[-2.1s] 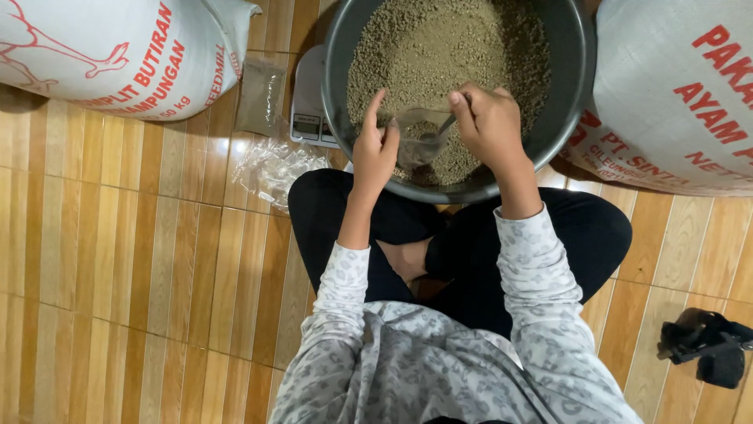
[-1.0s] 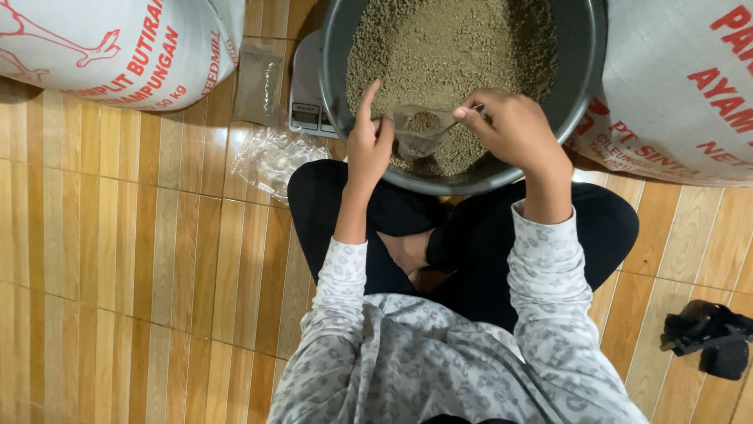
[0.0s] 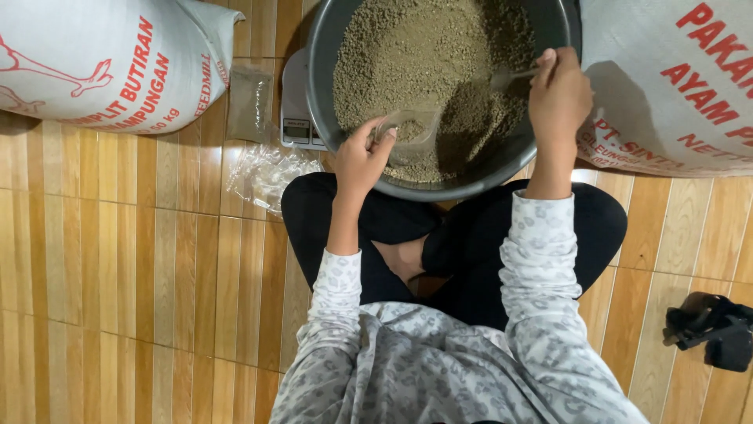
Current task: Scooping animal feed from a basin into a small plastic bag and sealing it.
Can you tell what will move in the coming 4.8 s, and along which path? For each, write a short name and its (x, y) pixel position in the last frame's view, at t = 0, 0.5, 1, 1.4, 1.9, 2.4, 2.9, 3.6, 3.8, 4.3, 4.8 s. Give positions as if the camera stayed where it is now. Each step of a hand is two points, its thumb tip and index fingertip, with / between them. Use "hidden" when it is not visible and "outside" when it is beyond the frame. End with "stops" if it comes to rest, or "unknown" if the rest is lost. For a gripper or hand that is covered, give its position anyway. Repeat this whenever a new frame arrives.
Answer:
metal spoon: (518, 75) (472, 88) (475, 74) (468, 83) (443, 107) (493, 89) (468, 91) (473, 75) (452, 98) (506, 56) (470, 64)
left hand: (393, 135)/(385, 120) (387, 139)/(380, 115) (381, 132)/(373, 109) (384, 128)/(380, 104) (379, 126)/(375, 98) (382, 132)/(376, 103) (384, 134)/(379, 108) (381, 133)/(360, 97) stops
right hand: (552, 50)/(545, 62) (502, 64)/(489, 76) (531, 45)/(511, 59) (522, 44)/(506, 61) (454, 91)/(458, 100) (524, 68)/(514, 74) (501, 65)/(486, 80) (531, 40)/(509, 55) (495, 56)/(478, 73) (559, 31)/(536, 44) (507, 47)/(491, 53)

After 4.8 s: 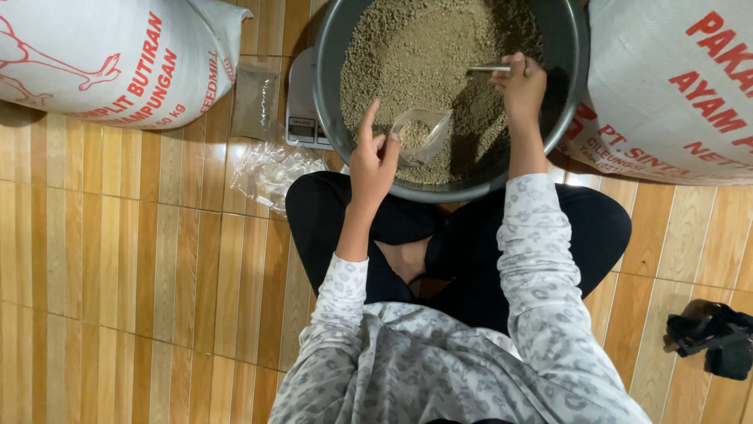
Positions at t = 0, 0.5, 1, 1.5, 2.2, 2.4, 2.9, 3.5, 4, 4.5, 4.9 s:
metal spoon: (480, 69) (487, 66) (469, 98) (430, 122) (441, 117) (468, 108) (495, 78) (485, 77) (483, 98) (450, 120) (452, 125)
left hand: (393, 138)/(374, 100) (392, 140)/(374, 103) (393, 136)/(377, 99) (391, 134)/(379, 99) (394, 140)/(380, 103) (391, 144)/(381, 106) (399, 143)/(392, 118) (395, 146)/(394, 121) (393, 141)/(390, 112) (388, 139)/(384, 106) (385, 138)/(377, 106)
right hand: (518, 54)/(502, 60) (544, 49)/(520, 56) (519, 56)/(499, 74) (443, 93)/(441, 109) (469, 81)/(468, 101) (521, 66)/(507, 85) (518, 69)/(507, 69) (537, 70)/(519, 67) (538, 68)/(519, 76) (467, 100)/(464, 110) (473, 102)/(471, 116)

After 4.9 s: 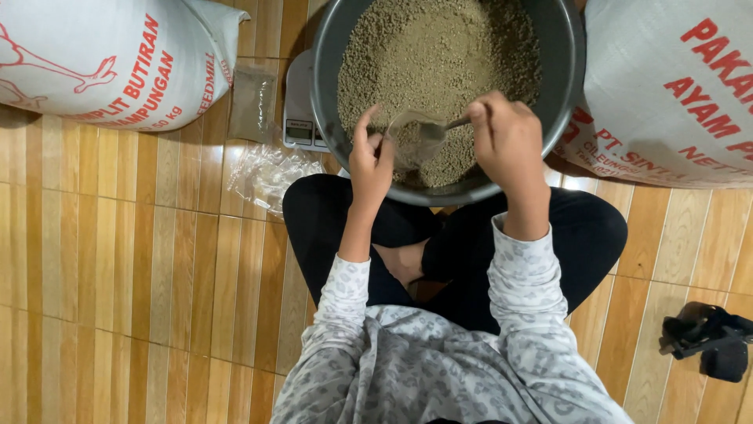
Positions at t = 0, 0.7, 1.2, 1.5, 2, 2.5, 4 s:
metal spoon: (453, 124) (500, 78) (493, 79) (496, 80) (455, 117) (461, 120) (492, 90)
left hand: (386, 136)/(378, 105) (398, 146)/(398, 122) (397, 146)/(397, 122) (395, 144)/(391, 117) (391, 144)/(387, 113) (391, 149)/(390, 115) (397, 151)/(395, 120)
right hand: (475, 100)/(473, 114) (536, 69)/(524, 69) (541, 72)/(523, 71) (555, 61)/(537, 65) (473, 90)/(472, 104) (484, 89)/(478, 109) (556, 62)/(536, 74)

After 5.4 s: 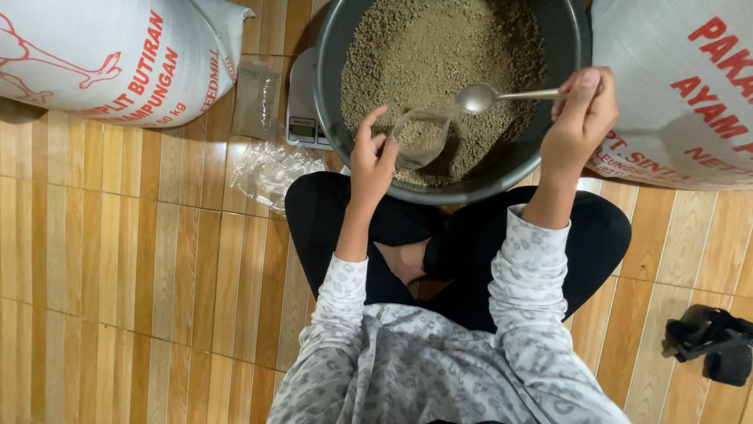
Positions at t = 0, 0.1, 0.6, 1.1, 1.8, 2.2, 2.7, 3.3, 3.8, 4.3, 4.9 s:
metal spoon: (518, 95) (519, 96) (479, 108) (484, 90) (449, 114) (525, 88) (476, 96) (477, 91) (488, 86) (453, 120) (431, 148)
left hand: (394, 142)/(387, 107) (395, 139)/(385, 105) (392, 138)/(394, 112) (393, 138)/(399, 117) (389, 131)/(388, 104) (389, 133)/(387, 105) (398, 145)/(403, 119) (396, 144)/(402, 122) (395, 146)/(398, 114) (392, 141)/(390, 106) (393, 143)/(392, 110)
right hand: (591, 75)/(565, 87) (564, 64)/(547, 79) (509, 84)/(494, 96) (540, 71)/(517, 78) (485, 85)/(467, 101) (596, 88)/(560, 89) (507, 85)/(489, 88) (525, 77)/(501, 83) (555, 63)/(529, 71) (481, 100)/(471, 115) (447, 123)/(446, 143)

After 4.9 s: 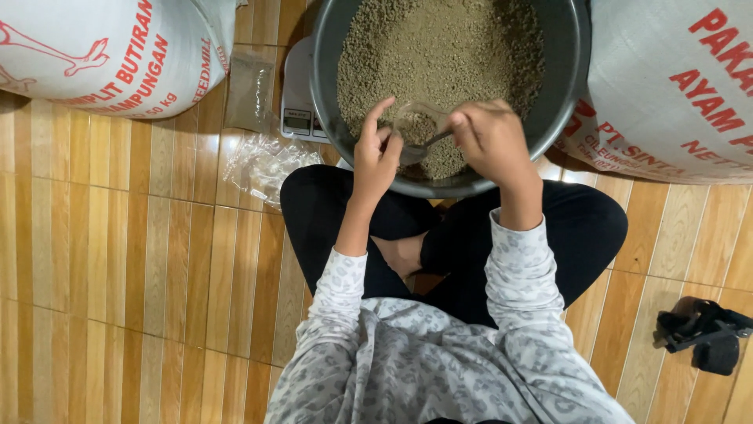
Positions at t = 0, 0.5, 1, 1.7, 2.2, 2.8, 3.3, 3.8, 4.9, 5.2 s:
metal spoon: (435, 139) (414, 148) (512, 78) (478, 87) (501, 77) (468, 113) (474, 119) (545, 96) (475, 91) (498, 79)
left hand: (395, 133)/(395, 99) (392, 131)/(391, 101) (405, 142)/(411, 118) (401, 142)/(407, 122) (398, 141)/(404, 121) (396, 137)/(390, 97) (398, 138)/(395, 100) (401, 141)/(397, 106) stops
right hand: (452, 113)/(451, 133) (417, 132)/(426, 143) (563, 57)/(544, 68) (516, 75)/(497, 80) (569, 59)/(547, 66) (508, 88)/(490, 107) (529, 86)/(505, 105) (640, 84)/(603, 96) (526, 73)/(501, 81) (573, 66)/(538, 73)

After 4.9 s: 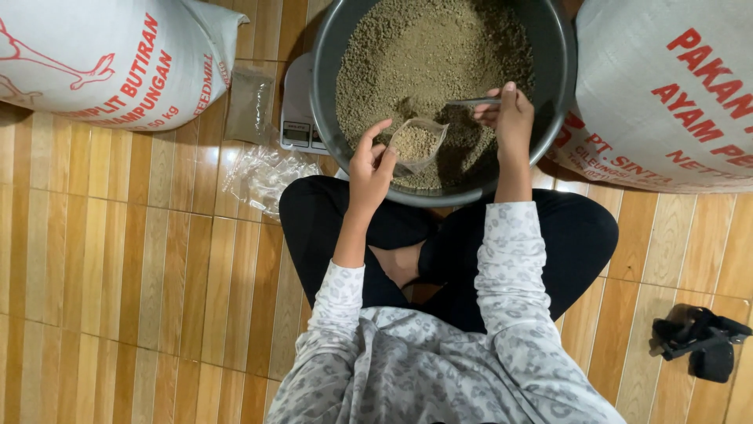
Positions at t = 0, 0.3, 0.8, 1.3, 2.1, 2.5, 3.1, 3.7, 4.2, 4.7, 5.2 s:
metal spoon: (466, 102) (487, 91) (445, 131) (438, 137) (418, 155) (414, 154) (411, 157) (408, 158) (403, 157) (409, 154) (454, 130)
right hand: (515, 85)/(491, 93) (557, 78)/(525, 85) (467, 106)/(462, 120) (463, 110)/(455, 125) (426, 134)/(428, 149) (424, 138)/(427, 148) (411, 142)/(417, 147) (411, 140)/(417, 148) (400, 137)/(413, 146) (414, 146)/(417, 144) (480, 144)/(468, 139)

